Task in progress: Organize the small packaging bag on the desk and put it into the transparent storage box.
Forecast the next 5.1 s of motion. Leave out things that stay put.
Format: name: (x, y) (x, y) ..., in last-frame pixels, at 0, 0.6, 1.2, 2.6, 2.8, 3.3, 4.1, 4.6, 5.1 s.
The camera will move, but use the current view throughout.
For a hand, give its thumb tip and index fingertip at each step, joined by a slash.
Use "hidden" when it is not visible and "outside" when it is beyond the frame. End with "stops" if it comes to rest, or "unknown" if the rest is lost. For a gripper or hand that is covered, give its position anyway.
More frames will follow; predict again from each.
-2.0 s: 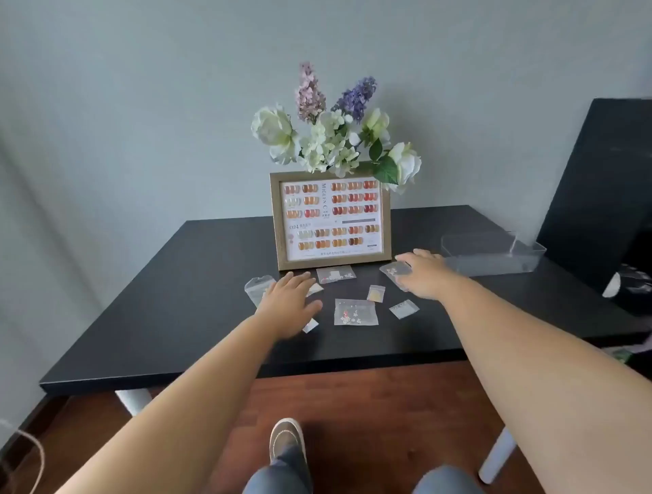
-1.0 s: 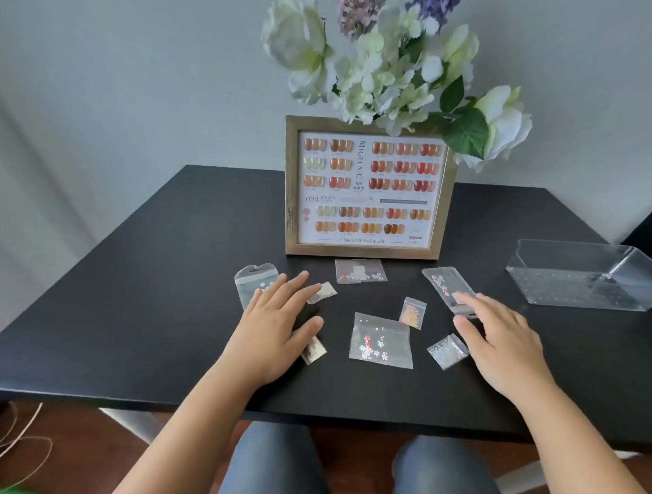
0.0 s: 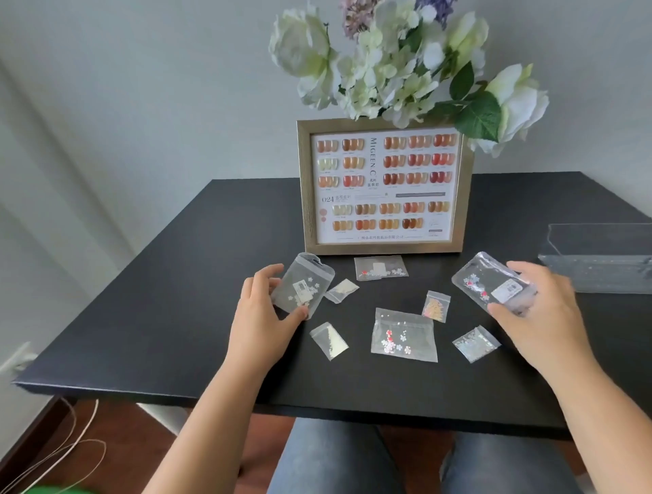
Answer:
rounded clear pouch of white flower charms: (303, 285) (305, 270) (429, 201) (304, 289) stops
rounded clear pouch of colorful flower charms: (493, 284) (499, 279) (516, 272) (473, 294) stops
gold photo frame with nail color chart: (385, 187) (385, 187) (385, 187) (385, 187) (385, 187) (304, 192) (243, 163) (246, 121) (266, 142)
left hand: (305, 309)/(283, 268) (297, 295)/(301, 270) (406, 221)/(419, 205) (308, 220)/(310, 191) (298, 228)/(300, 197) (233, 226)/(233, 200) (186, 189)/(192, 171) (191, 150)/(193, 131) (216, 168)/(218, 152)
right hand: (492, 310)/(506, 266) (516, 293)/(521, 266) (541, 282)/(529, 270) (448, 224)/(453, 205) (442, 227)/(445, 205) (375, 219)/(376, 202) (299, 181)/(298, 169) (299, 134)/(299, 127) (314, 159)/(314, 150)

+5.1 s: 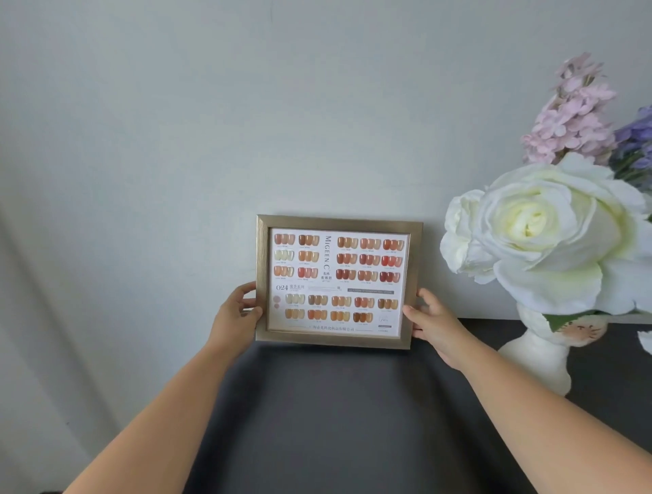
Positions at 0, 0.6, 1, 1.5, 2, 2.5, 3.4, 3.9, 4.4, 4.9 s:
left hand: (256, 309)/(261, 287) (256, 335)/(256, 312) (257, 345)/(232, 325) (314, 431)/(295, 385) outside/(426, 483) outside outside outside outside outside
right hand: (401, 306)/(399, 292) (405, 328)/(401, 317) (413, 358)/(423, 331) (440, 445)/(426, 419) outside/(602, 490) outside outside outside outside outside

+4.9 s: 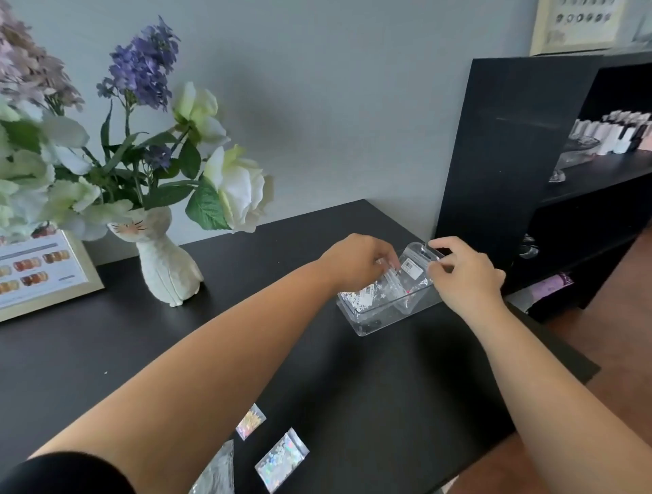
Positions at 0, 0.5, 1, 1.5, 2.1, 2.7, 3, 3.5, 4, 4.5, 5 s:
rounded clear pouch of white flower charms: (367, 293) (368, 308) (368, 308) (368, 308) (368, 308) (368, 308) (368, 308) (368, 308) hidden hidden hidden
rounded clear pouch of colorful flower charms: (411, 275) (412, 289) (412, 289) (412, 289) (412, 289) (412, 289) (412, 289) (412, 289) hidden hidden hidden
square clear bag of red and white flower charms: (217, 472) (217, 472) (217, 472) (202, 486) (183, 483) (83, 418) (122, 392) (302, 298) (371, 272) (375, 297) (375, 309)
flat labeled clear bag of flower charms: (170, 388) (170, 388) (170, 388) (170, 388) (170, 388) (169, 393) (192, 379) (374, 255) (424, 264) (421, 278) (411, 298)
left hand: (381, 264)/(397, 269) (375, 267)/(389, 253) (211, 421)/(224, 397) outside/(199, 429) outside/(172, 444) (79, 458)/(64, 425) (108, 421)/(94, 370) (295, 315)/(277, 283) (363, 280)/(366, 262) (362, 288)/(369, 279) (307, 332)/(313, 313)
right hand: (433, 260)/(427, 244) (441, 268)/(429, 266) (309, 389)/(292, 389) (283, 486)/(273, 437) (282, 479)/(276, 433) (174, 391)/(183, 366) (205, 375)/(211, 365) (399, 243)/(388, 239) (446, 240)/(426, 238) (435, 262)/(422, 249) (417, 262)/(405, 259)

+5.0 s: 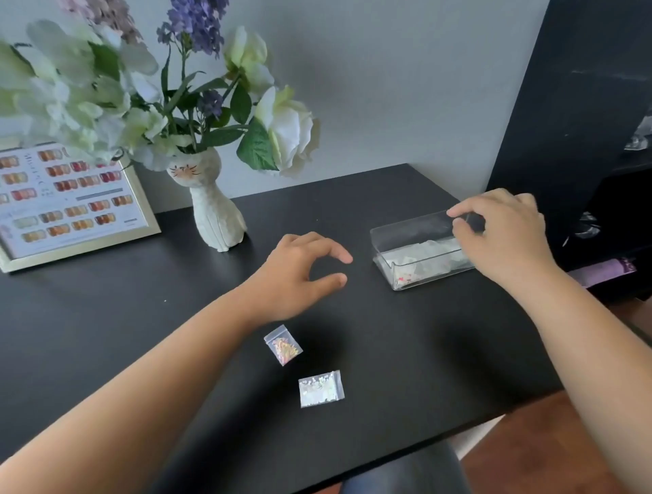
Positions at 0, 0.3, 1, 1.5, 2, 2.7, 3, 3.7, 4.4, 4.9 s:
tiny zip bag of orange pieces: (283, 345) (284, 345) (279, 331) (385, 254) (414, 254) hidden hidden hidden hidden hidden
small zip bag of silver holographic glitter: (321, 389) (321, 389) (333, 378) (468, 222) (468, 239) hidden hidden hidden hidden hidden
small zip bag of pale gold glitter: (146, 448) (146, 448) (146, 448) (146, 448) (146, 448) (146, 448) (146, 448) (146, 431) (269, 310) (403, 231)
tiny zip bag of cream pieces: (146, 372) (146, 372) (146, 372) (146, 372) (146, 372) (146, 372) (146, 372) (145, 375) (275, 253) (471, 220)
left hand: (344, 276)/(350, 260) (277, 357)/(292, 324) (294, 353)/(284, 336) (381, 253)/(398, 252) (412, 237)/(421, 235) (245, 320)/(251, 301) (164, 407)/(172, 373) (154, 450)/(139, 413) (262, 308)/(260, 295) (396, 230)/(410, 227)
right hand: (460, 218)/(447, 214) (360, 326)/(346, 321) (333, 384)/(339, 374) (479, 221)/(463, 215) (480, 225)/(460, 231) (375, 236)/(361, 238) (254, 311)/(242, 315) (171, 366)/(172, 355) (307, 256)/(304, 255) (489, 221)/(474, 215)

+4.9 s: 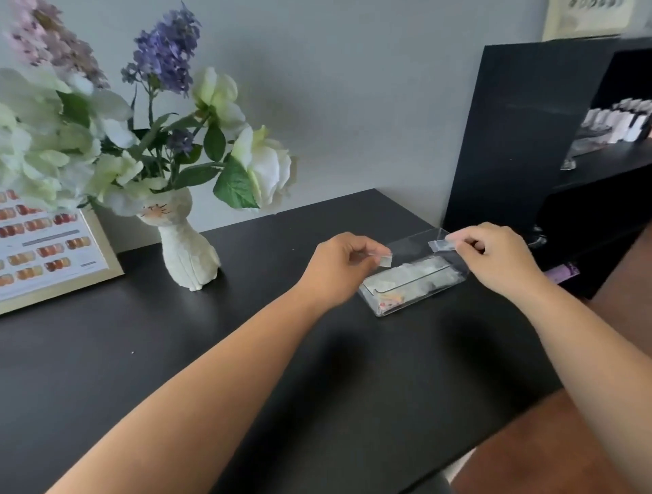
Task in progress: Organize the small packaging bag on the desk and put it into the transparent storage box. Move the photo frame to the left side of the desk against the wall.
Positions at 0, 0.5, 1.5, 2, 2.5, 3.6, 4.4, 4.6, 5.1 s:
white cat-shaped vase of artificial flowers: (180, 236) (180, 236) (180, 236) (180, 236) (182, 238) (185, 211) stops
left hand: (376, 258)/(389, 255) (384, 253)/(394, 246) (193, 320)/(200, 307) (172, 301)/(170, 283) (178, 272)/(168, 249) (184, 246)/(172, 225) (186, 261)/(174, 234) (181, 265)/(169, 240) (151, 280)/(137, 263)
right hand: (459, 243)/(444, 238) (446, 242)/(434, 238) (285, 316)/(272, 323) (245, 275)/(233, 269) (205, 262)/(209, 241) (205, 235)/(212, 216) (208, 240)/(220, 214) (211, 246)/(221, 220) (231, 255)/(226, 237)

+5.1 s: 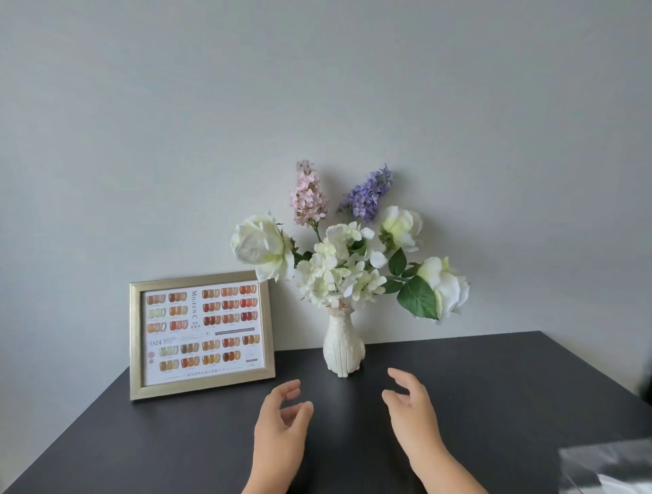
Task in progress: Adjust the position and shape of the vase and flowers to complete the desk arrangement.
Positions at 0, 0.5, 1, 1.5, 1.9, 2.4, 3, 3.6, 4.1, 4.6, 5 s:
white cat-shaped vase of artificial flowers: (342, 331) (340, 313) (340, 313) (343, 318) stops
left hand: (310, 404)/(303, 383) (269, 262)/(248, 250) (291, 227)/(282, 188) (296, 242)/(309, 208) (296, 268)/(297, 265) (276, 276)/(291, 250) (308, 261)/(312, 238) (299, 256)/(313, 229) (302, 256)/(312, 227) (319, 247)/(314, 221) (323, 252)/(317, 227)
right hand: (387, 393)/(384, 369) (391, 276)/(433, 260) (372, 222)/(395, 188) (357, 238)/(367, 209) (355, 265)/(365, 241) (318, 301)/(299, 235) (342, 239)/(349, 205) (331, 288)/(315, 246) (332, 287)/(321, 271) (388, 226)/(406, 205) (372, 241)/(373, 237)

